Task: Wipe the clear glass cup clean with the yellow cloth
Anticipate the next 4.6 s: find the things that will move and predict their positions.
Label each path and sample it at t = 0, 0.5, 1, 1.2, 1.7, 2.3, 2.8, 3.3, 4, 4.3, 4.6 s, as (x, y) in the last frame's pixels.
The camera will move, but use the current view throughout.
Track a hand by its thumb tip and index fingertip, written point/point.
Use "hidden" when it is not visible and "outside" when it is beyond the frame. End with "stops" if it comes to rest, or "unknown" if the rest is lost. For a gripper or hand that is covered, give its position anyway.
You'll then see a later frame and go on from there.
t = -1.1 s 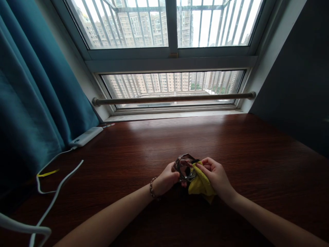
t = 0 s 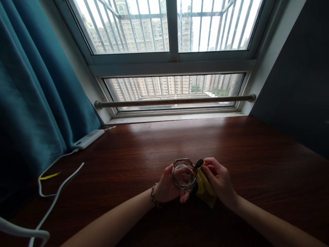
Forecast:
clear glass cup: (184, 174) (187, 182) (187, 182) (186, 182) (184, 169) (190, 173) (185, 170) (186, 173) (189, 175) (187, 171) (187, 171)
yellow cloth with black trim: (205, 187) (205, 188) (204, 191) (205, 193) (200, 194) (206, 193) (202, 199) (203, 198) (205, 198) (203, 201) (202, 203)
left hand: (173, 163)/(193, 173) (182, 177)/(194, 176) (180, 170)/(196, 178) (178, 170)/(195, 179) (183, 178)/(186, 162) (187, 183)/(186, 160) (193, 187)/(179, 159) (190, 195)/(184, 161) (195, 196)/(186, 162) (195, 188)/(182, 160) (195, 189)/(181, 161)
right hand: (203, 165)/(203, 165) (197, 171)/(200, 174) (195, 175)/(199, 174) (196, 172)/(199, 175) (195, 173)/(198, 174) (198, 168)/(205, 171) (195, 173)/(198, 176) (197, 170)/(204, 172) (199, 168)/(204, 169) (195, 175)/(201, 176) (195, 181)/(199, 180)

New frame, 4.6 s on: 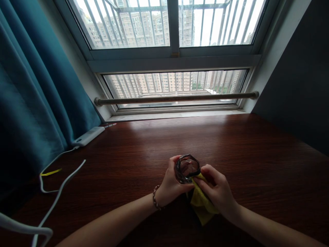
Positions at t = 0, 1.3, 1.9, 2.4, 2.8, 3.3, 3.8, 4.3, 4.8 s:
clear glass cup: (188, 169) (191, 180) (190, 177) (188, 168) (187, 166) (187, 174) stops
yellow cloth with black trim: (202, 202) (207, 197) (206, 199) (203, 197) (204, 197) (203, 204) (202, 204) (204, 200) (201, 201)
left hand: (196, 187)/(182, 158) (198, 205)/(191, 165) (198, 200)/(184, 160) (196, 187)/(183, 154) (195, 184)/(182, 156) (197, 194)/(185, 160) (194, 198)/(186, 160) (193, 202)/(185, 160) (197, 195)/(185, 162)
right hand: (195, 179)/(199, 179) (202, 169)/(204, 171) (196, 169)/(195, 172) (196, 171)/(192, 168) (199, 169)/(197, 167) (198, 180)/(198, 174) (199, 188)/(198, 180) (199, 171)/(199, 169) (197, 184)/(199, 178)

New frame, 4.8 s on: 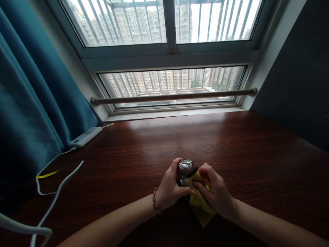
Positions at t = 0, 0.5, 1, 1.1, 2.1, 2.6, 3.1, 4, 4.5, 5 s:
clear glass cup: (186, 173) (186, 171) (187, 171) (187, 171) (185, 171) (187, 173) (190, 170) (191, 172) (193, 173) (194, 176)
left hand: (196, 194)/(184, 161) (193, 185)/(184, 159) (186, 176)/(186, 160) (186, 176)/(186, 161) (194, 191)/(185, 156) (193, 187)/(188, 161) (194, 186)/(185, 156) (190, 186)/(193, 168) (195, 193)/(189, 157) (198, 200)/(192, 160)
right hand: (196, 182)/(198, 177) (192, 181)/(198, 175) (196, 172)/(196, 171) (196, 172)/(196, 170) (194, 179)/(195, 170) (197, 174)/(196, 167) (201, 166)/(195, 161) (195, 178)/(198, 164) (200, 181)/(192, 163) (200, 181)/(198, 163)

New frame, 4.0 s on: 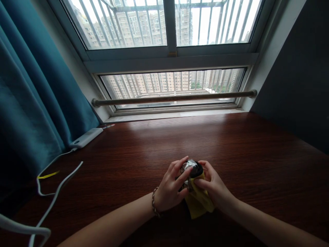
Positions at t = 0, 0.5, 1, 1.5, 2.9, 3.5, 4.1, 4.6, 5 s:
clear glass cup: (190, 173) (192, 174) (193, 177) (195, 181) hidden (173, 156) stops
yellow cloth with black trim: (198, 196) (198, 198) (198, 196) (201, 191) (217, 164) (208, 172) (205, 215) stops
left hand: (189, 188)/(192, 169) (194, 194)/(188, 158) (197, 201)/(191, 162) (195, 197)/(196, 172) unknown
right hand: (194, 180)/(198, 165) (199, 182)/(192, 164) (199, 182)/(197, 165) (200, 176)/(199, 165) (213, 164)/(200, 151) (212, 206)/(198, 198) (201, 175)/(201, 170) (206, 161)/(208, 160) (191, 177)/(190, 161)

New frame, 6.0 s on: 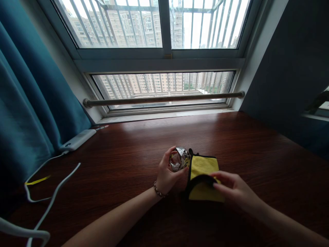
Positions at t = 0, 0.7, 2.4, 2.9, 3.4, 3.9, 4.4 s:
clear glass cup: (178, 160) (178, 157) (181, 161) (182, 161) (184, 164) (186, 164) (241, 136)
yellow cloth with black trim: (204, 178) (207, 169) (255, 164) (292, 167) stops
left hand: (186, 167)/(175, 148) (185, 164)/(173, 147) (188, 169)/(174, 150) (190, 171)/(176, 151) (193, 177)/(179, 153) (194, 179)/(178, 148) (191, 172)/(183, 152)
right hand: (214, 185)/(208, 180) (217, 157)/(216, 155) (259, 152)/(256, 150) unknown

